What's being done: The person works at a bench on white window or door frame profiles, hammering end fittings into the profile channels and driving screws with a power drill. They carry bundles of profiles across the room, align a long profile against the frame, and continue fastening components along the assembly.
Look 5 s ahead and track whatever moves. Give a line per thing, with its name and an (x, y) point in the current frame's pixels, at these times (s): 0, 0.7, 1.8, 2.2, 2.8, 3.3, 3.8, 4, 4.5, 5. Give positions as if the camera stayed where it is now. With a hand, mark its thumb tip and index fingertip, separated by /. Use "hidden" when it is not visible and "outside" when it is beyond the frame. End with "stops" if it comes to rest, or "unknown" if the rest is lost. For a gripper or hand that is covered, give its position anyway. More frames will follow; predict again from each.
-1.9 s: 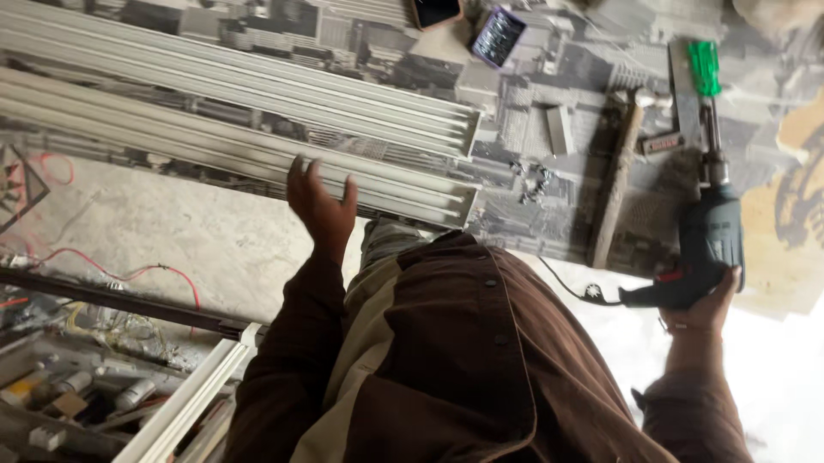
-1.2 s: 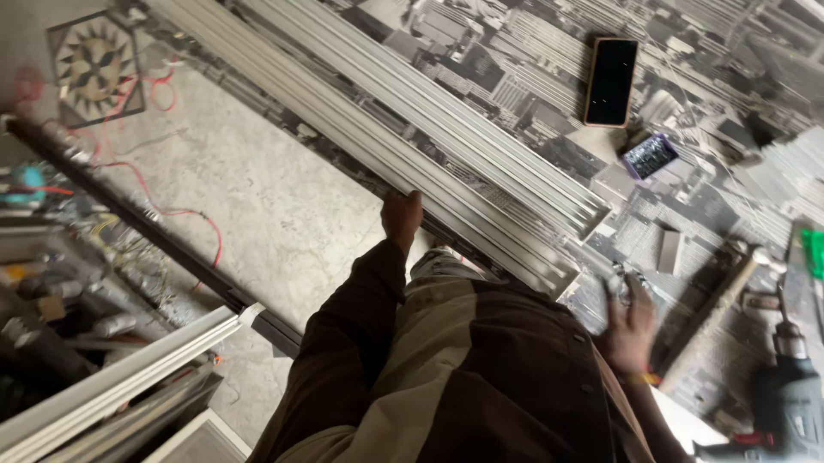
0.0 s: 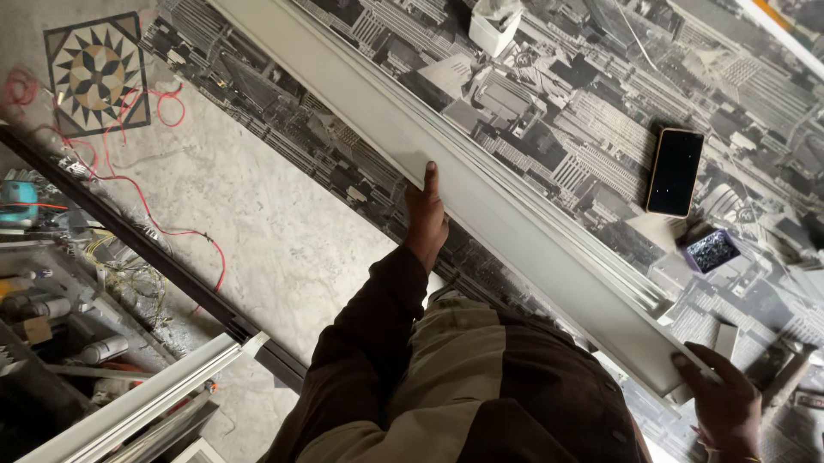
white grooved frame profile with end fitting: (418, 157) (399, 122) (431, 136) (433, 146) (418, 300) (352, 347) (194, 355) (152, 353) (41, 364) (31, 405)
white grooved frame profile with end fitting: (483, 165) hidden (421, 153) (420, 172) (419, 335) (352, 384) (195, 388) (149, 383) (25, 382) (22, 430)
left hand: (430, 165)/(436, 179) (428, 155)/(428, 183) (440, 152)/(435, 159) (424, 151)/(438, 143) (365, 326)/(372, 313) (311, 365)/(318, 355) (182, 376)/(206, 364) (138, 381)/(172, 373) (42, 402)/(80, 389) (55, 434)/(65, 411)
right hand: (676, 361)/(690, 351) (659, 317)/(674, 310) (673, 303)/(674, 301) (717, 333)/(709, 313) (711, 285)/(695, 263) (454, 365)/(428, 335) (95, 436)/(78, 427) outside outside outside

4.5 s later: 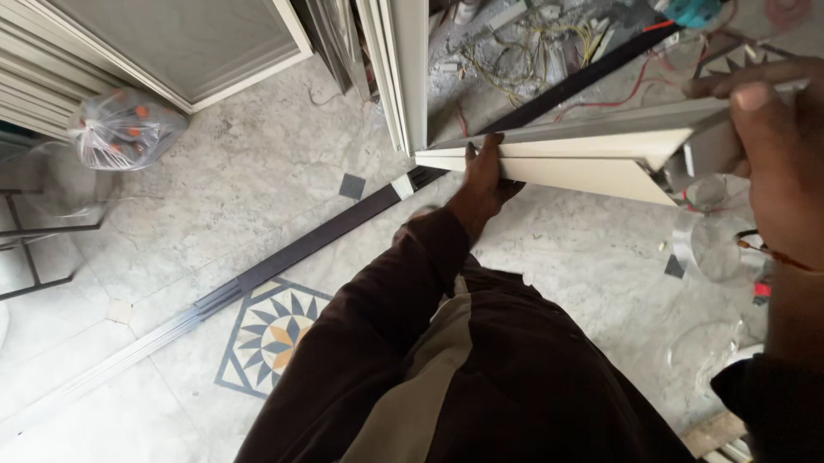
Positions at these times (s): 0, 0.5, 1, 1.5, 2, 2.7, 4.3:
white grooved frame profile with end fitting: (541, 152) (486, 65) (471, 60) (446, 30) outside (369, 12) hidden
white grooved frame profile with end fitting: (541, 172) (467, 75) (447, 74) (419, 40) outside (337, 15) hidden
left hand: (498, 136)/(482, 140) (443, 82)/(462, 93) (430, 78)/(450, 89) (405, 47)/(434, 63) (376, 35)/(407, 48) (380, 118)/(379, 134) (809, 39)/(815, 32)
right hand: (743, 93)/(718, 95) outside outside outside outside (590, 223)/(595, 234) outside

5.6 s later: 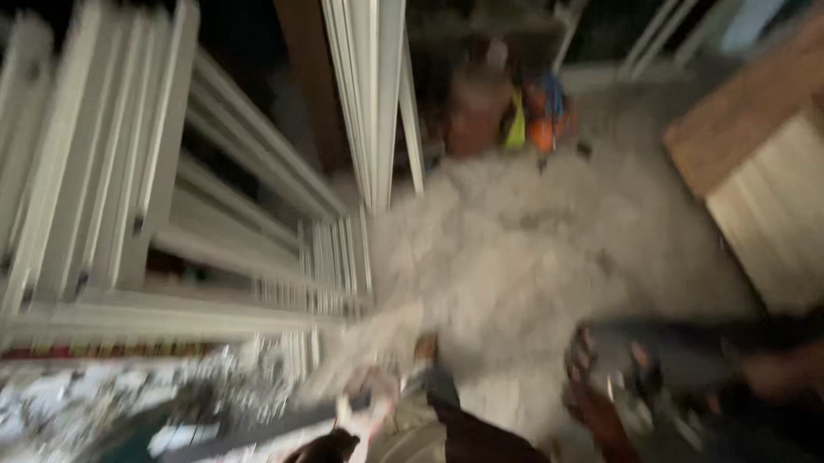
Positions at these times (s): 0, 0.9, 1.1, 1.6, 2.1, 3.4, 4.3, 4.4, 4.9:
long white hollow frame profile: (409, 116) (409, 116) (409, 116) (381, 38) (421, 68) (396, 75) (383, 68) (380, 68) (403, 89)
bundle of white hollow frame profiles: (367, 103) (367, 103) (367, 103) (367, 103) (367, 103) (367, 103) (359, 44) (356, 42) (376, 60)
right hand: (565, 379)/(563, 377) (460, 63)/(449, 55) (411, 15)/outside (368, 4)/(355, 4) (428, 50)/(419, 48) (390, 54)/(391, 46) (378, 64)/(371, 54) (377, 61)/(369, 49) (393, 74)/(377, 57)

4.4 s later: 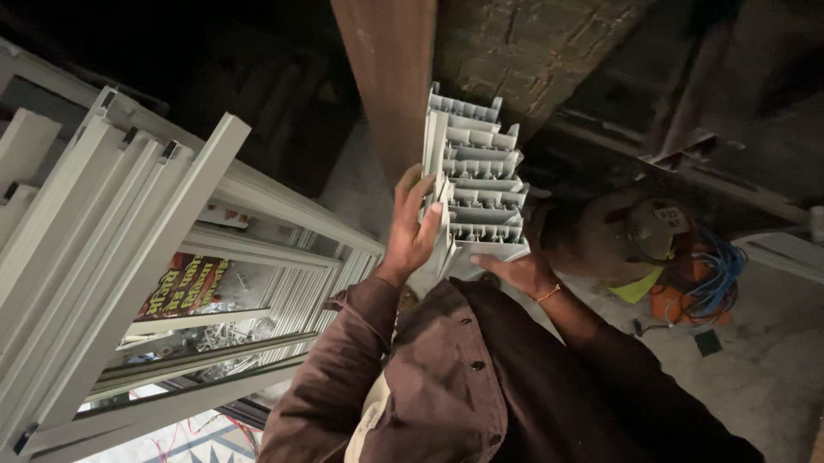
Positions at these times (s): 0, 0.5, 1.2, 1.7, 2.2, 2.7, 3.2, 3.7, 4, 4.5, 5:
long white hollow frame profile: (484, 247) (495, 280) (529, 332) (450, 406) outside outside outside outside outside outside outside
bundle of white hollow frame profiles: (476, 199) (484, 228) (499, 292) (382, 413) outside outside outside outside outside outside outside
left hand: (436, 207)/(431, 178) (446, 307)/(432, 212) (482, 332)/(432, 289) (435, 457)/(333, 459) outside outside outside outside outside outside outside
right hand: (477, 258)/(482, 227) (481, 295)/(482, 250) (532, 346)/(509, 318) (456, 402)/(431, 386) outside outside outside outside outside outside outside

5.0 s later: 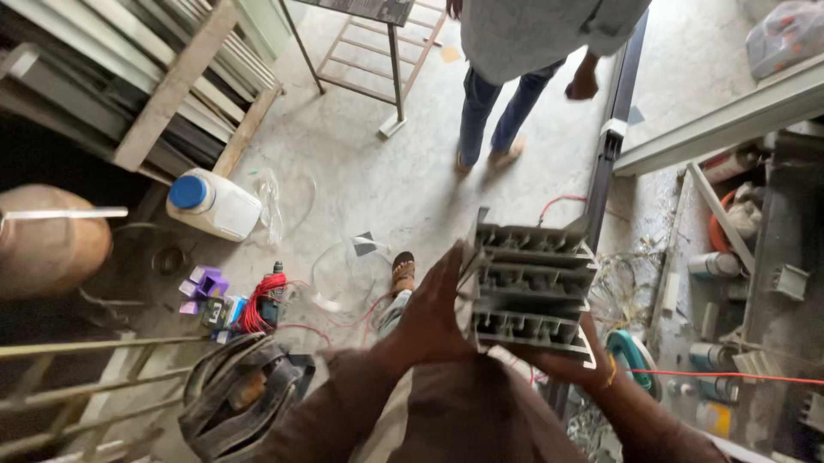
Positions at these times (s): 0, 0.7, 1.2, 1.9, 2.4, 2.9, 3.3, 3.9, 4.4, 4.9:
long white hollow frame profile: (528, 334) (412, 75) (317, 17) outside outside (297, 11) (337, 32) (549, 1) outside outside
bundle of white hollow frame profiles: (530, 264) (413, 36) outside outside outside outside outside outside outside hidden
left hand: (494, 343)/(453, 246) (402, 92)/(368, 12) (323, 49)/outside (306, 23)/outside outside (283, 19)/outside (319, 58)/(314, 23) (496, 79)/(527, 19) outside outside
right hand: (505, 344)/(497, 317) (402, 70)/(401, 50) (315, 9)/outside outside (305, 7)/outside (302, 27)/outside (330, 22)/(334, 3) outside (550, 120)/(583, 85) (610, 21)/(620, 13)

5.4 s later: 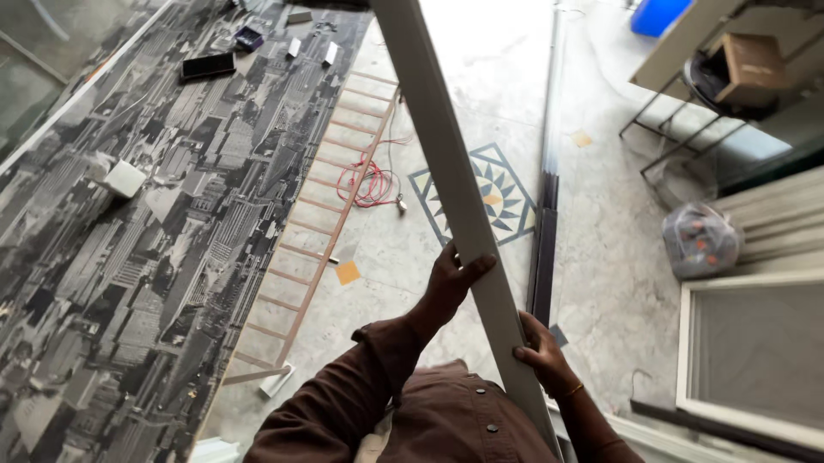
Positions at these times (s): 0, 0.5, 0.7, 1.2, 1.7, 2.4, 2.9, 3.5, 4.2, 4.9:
long white hollow frame profile: (470, 231) (451, 121) (441, 61) outside outside outside outside outside outside (258, 108)
shorter white grooved frame profile: hidden hidden hidden (415, 30) (332, 42) (306, 148) (259, 192) (243, 243) (256, 243) (227, 164)
left hand: (487, 255)/(482, 240) (465, 141)/(452, 123) (460, 101)/(441, 73) (442, 91)/(422, 46) (358, 114)/(344, 99) (268, 213)/(261, 191) (219, 270)/(211, 264) (223, 316)/(215, 311) (225, 329)/(254, 320) (239, 98)/(239, 96)
right hand: (512, 354)/(508, 313) (487, 194)/(480, 165) (460, 103)/(454, 78) outside outside outside/(451, 5) outside outside outside/(349, 15) (344, 60)/(332, 92)

